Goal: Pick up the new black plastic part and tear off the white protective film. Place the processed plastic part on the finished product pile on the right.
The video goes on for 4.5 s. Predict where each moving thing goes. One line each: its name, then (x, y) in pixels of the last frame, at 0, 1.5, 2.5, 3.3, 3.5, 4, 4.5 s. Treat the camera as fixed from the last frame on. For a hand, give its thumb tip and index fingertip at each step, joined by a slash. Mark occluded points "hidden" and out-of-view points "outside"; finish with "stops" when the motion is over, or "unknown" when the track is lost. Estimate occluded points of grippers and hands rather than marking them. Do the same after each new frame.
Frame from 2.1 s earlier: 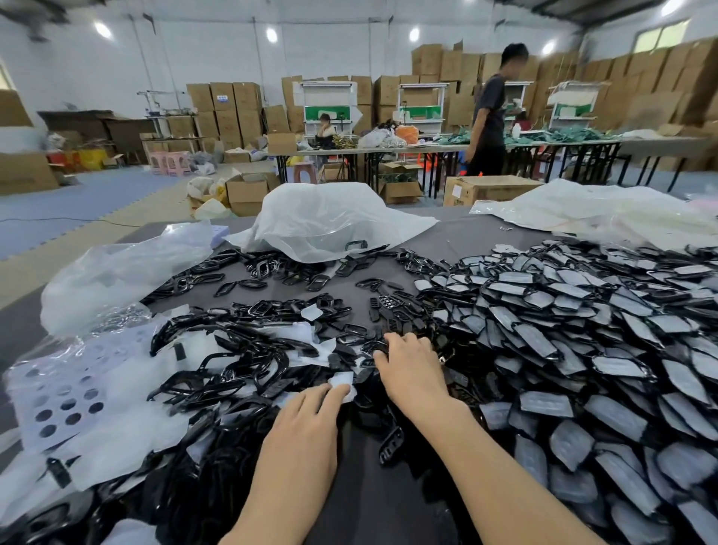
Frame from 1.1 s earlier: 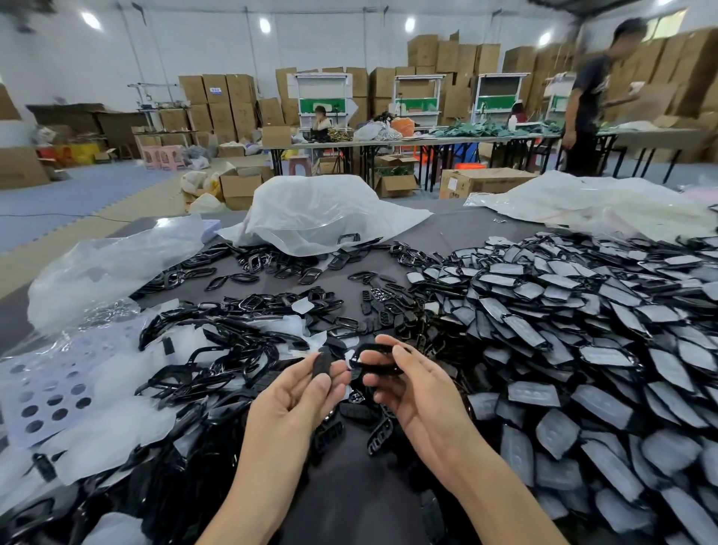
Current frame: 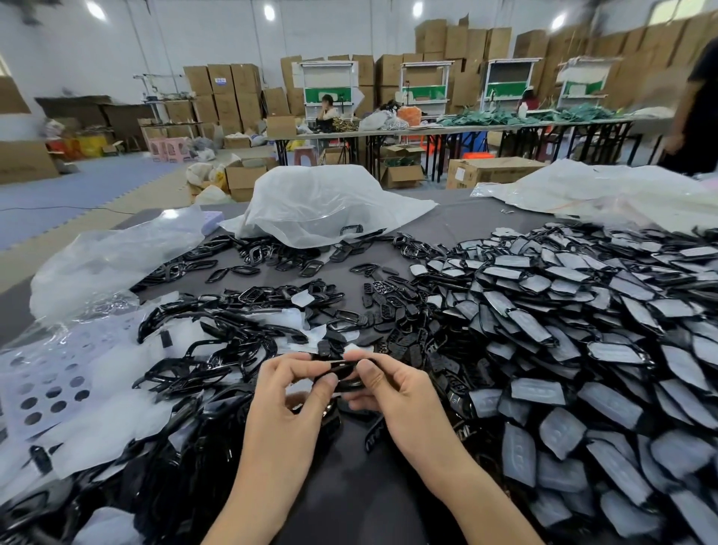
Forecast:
black plastic key fob shell: (343, 369) (388, 346) (361, 361) (353, 355) (362, 357) (360, 358) (350, 371)
translucent white cover: hidden hidden (349, 383) (344, 378) (338, 394) (350, 382) (335, 379)
left hand: (330, 379)/(330, 371) (338, 363)/(329, 355) (324, 371)/(326, 369) (337, 384)/(334, 380) (348, 393)/(349, 371) (338, 380)/(346, 375) (327, 371)/(330, 372)
right hand: (357, 361)/(340, 354) (388, 343)/(390, 329) (366, 363)/(359, 347) (358, 363)/(358, 353) (366, 362)/(360, 349) (361, 367)/(363, 355) (344, 370)/(340, 361)

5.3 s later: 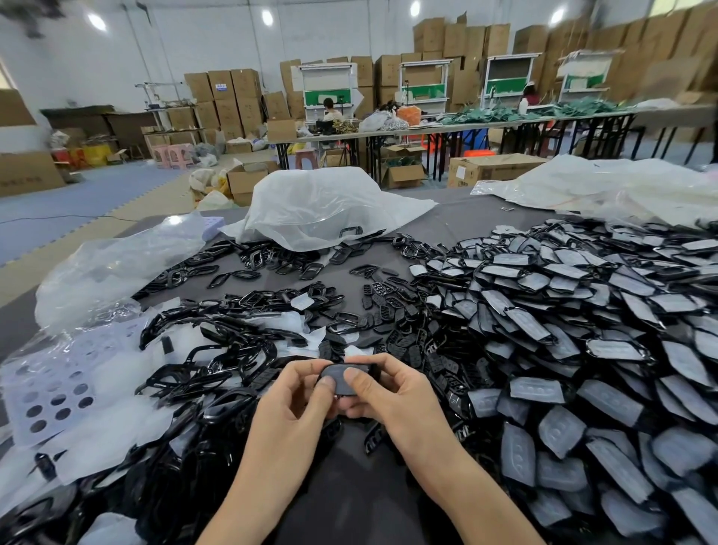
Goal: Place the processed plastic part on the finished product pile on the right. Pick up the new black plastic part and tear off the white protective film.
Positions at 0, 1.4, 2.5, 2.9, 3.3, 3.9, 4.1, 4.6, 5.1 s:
black plastic key fob shell: (349, 378) (375, 387) (362, 386) (345, 387) (437, 287) hidden hidden hidden hidden
translucent white cover: (342, 378) (378, 391) (362, 388) (342, 385) (436, 284) hidden hidden hidden hidden
left hand: (329, 381)/(336, 373) (352, 411)/(377, 387) (318, 378)/(327, 365) (317, 379)/(332, 375) (319, 385)/(335, 359) (266, 324)/(284, 296) (262, 318)/(272, 309) (328, 363)/(342, 345) (278, 351)/(286, 351)
right hand: (347, 373)/(344, 364) (360, 370)/(382, 380) (353, 369)/(362, 374) (334, 390)/(330, 364) (435, 301)/(433, 277) (393, 319)/(415, 274) (366, 335)/(378, 296) (354, 357)/(356, 332) (376, 362)/(375, 350)

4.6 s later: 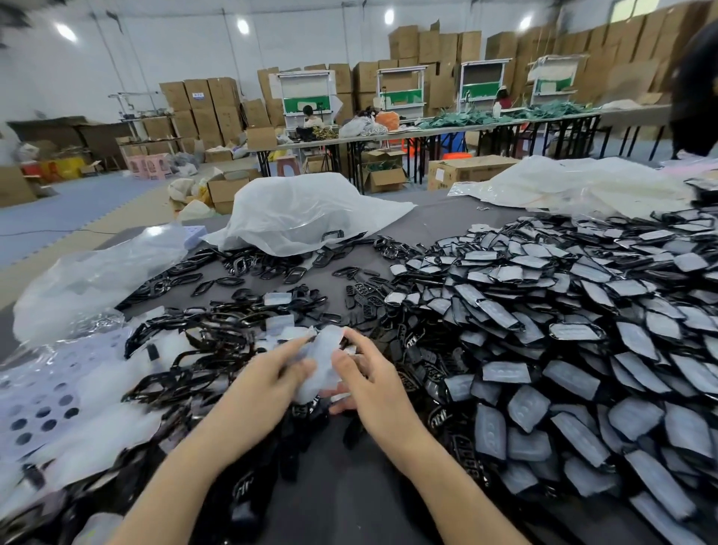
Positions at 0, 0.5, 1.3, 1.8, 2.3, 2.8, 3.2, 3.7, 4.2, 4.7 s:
black plastic key fob shell: (343, 343) (348, 354) (362, 352) (383, 351) (373, 344) (358, 350) (332, 358) (339, 365) (311, 368) (347, 352)
small black button insert: hidden hidden hidden hidden hidden (328, 372) (328, 373) (335, 368) (310, 368) hidden
left hand: (311, 359)/(324, 342) (262, 351)/(270, 350) (255, 379)/(258, 359) (334, 387)/(338, 378) (328, 411)/(330, 382) (315, 371)/(329, 368) (312, 373)/(317, 356) (328, 389)/(339, 359) (308, 368)/(304, 353) (318, 376)/(318, 360)
right hand: (335, 352)/(337, 329) (358, 357)/(356, 346) (369, 346)/(362, 333) (379, 334)/(375, 325) (361, 345)/(370, 331) (368, 345)/(362, 335) (348, 354)/(337, 341) (350, 349)/(337, 345) (328, 360)/(313, 353) (349, 355)/(343, 340)

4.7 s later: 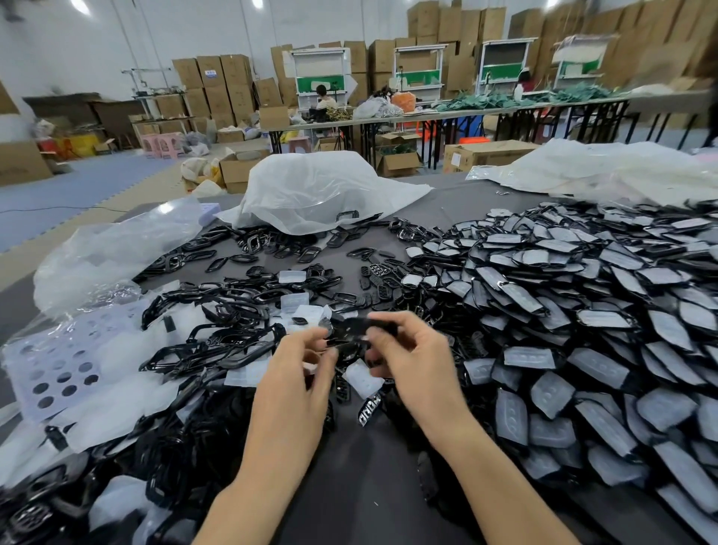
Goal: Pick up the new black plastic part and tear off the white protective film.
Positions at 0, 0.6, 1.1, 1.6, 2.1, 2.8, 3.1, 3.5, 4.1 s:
black plastic key fob shell: (366, 329) (359, 333) (353, 340) (381, 321) (358, 330) (354, 341) (357, 340) (351, 342) (361, 355)
translucent white cover: (362, 379) (350, 358) (341, 358) (327, 332) (352, 347) (345, 340) (352, 339) (346, 341) (355, 353)
left hand: (336, 352)/(337, 336) (350, 361)/(343, 353) (329, 354)/(327, 351) (313, 351)/(332, 322) (339, 345)/(337, 345) (328, 341)/(340, 331) (326, 342)/(345, 328) (324, 345)/(341, 338) (342, 359)/(356, 343)
right hand: (368, 332)/(363, 317) (361, 335)/(359, 320) (357, 342)/(352, 329) (381, 324)/(380, 311) (357, 340)/(356, 327) (350, 339)/(347, 331) (354, 342)/(354, 331) (356, 338)/(348, 333) (345, 347)/(347, 342)

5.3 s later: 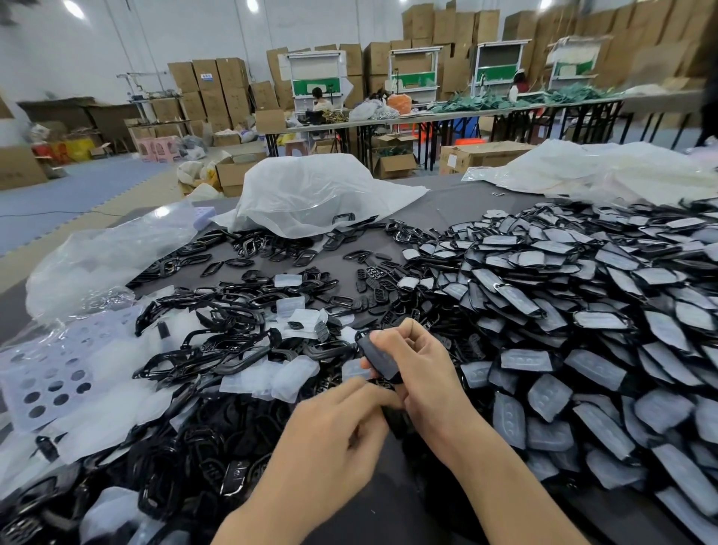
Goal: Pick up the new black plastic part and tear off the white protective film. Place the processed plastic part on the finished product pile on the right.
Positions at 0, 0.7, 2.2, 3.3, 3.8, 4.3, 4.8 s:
black plastic key fob shell: (378, 356) (361, 365) hidden hidden hidden hidden hidden
translucent white cover: (378, 358) (361, 367) hidden hidden hidden hidden hidden
black plastic key fob shell: hidden hidden hidden (368, 335) (350, 347) (330, 356) (342, 354)
small black button insert: hidden hidden hidden (315, 337) (334, 349) (330, 356) hidden
left hand: (377, 410)/(405, 405) (337, 356)/(346, 339) (336, 375)/(333, 362) (313, 347)/(319, 327) (319, 347)/(321, 342) (324, 355)/(320, 341) (324, 358)/(329, 346)
right hand: (367, 337)/(391, 350) (348, 345)/(363, 353) (352, 358)/(343, 339) (380, 337)/(366, 310) (348, 355)/(351, 332) (348, 339)/(336, 341) (336, 358)/(332, 348)

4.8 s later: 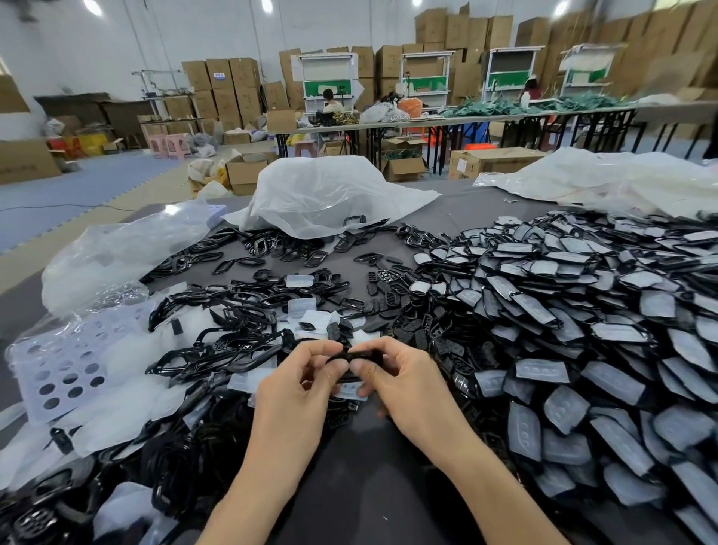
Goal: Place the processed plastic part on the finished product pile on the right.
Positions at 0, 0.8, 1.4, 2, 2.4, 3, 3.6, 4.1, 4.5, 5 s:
black plastic key fob shell: (357, 357) (383, 336) (391, 326) (352, 339) (351, 348) (355, 351) (371, 357) (355, 352) (367, 361) (382, 368)
translucent white cover: (350, 391) (345, 362) (357, 365) (345, 358) (346, 349) (351, 352) (368, 355) (351, 352) (363, 360) (382, 369)
left hand: (338, 360)/(345, 349) (336, 354)/(339, 350) (358, 363)/(363, 368) (338, 348)/(337, 350) (334, 349)/(335, 341) (339, 354)/(340, 349) (337, 359)/(357, 349) (331, 354)/(340, 349) (342, 363)/(354, 353) (353, 363)/(377, 347)
right hand: (351, 361)/(347, 351) (381, 334)/(381, 329) (391, 326)/(391, 322) (353, 345)/(349, 338) (350, 348)/(347, 336) (347, 355)/(344, 339) (350, 356)/(353, 341) (361, 347)/(352, 337) (352, 354)/(350, 350) (365, 350)/(376, 352)

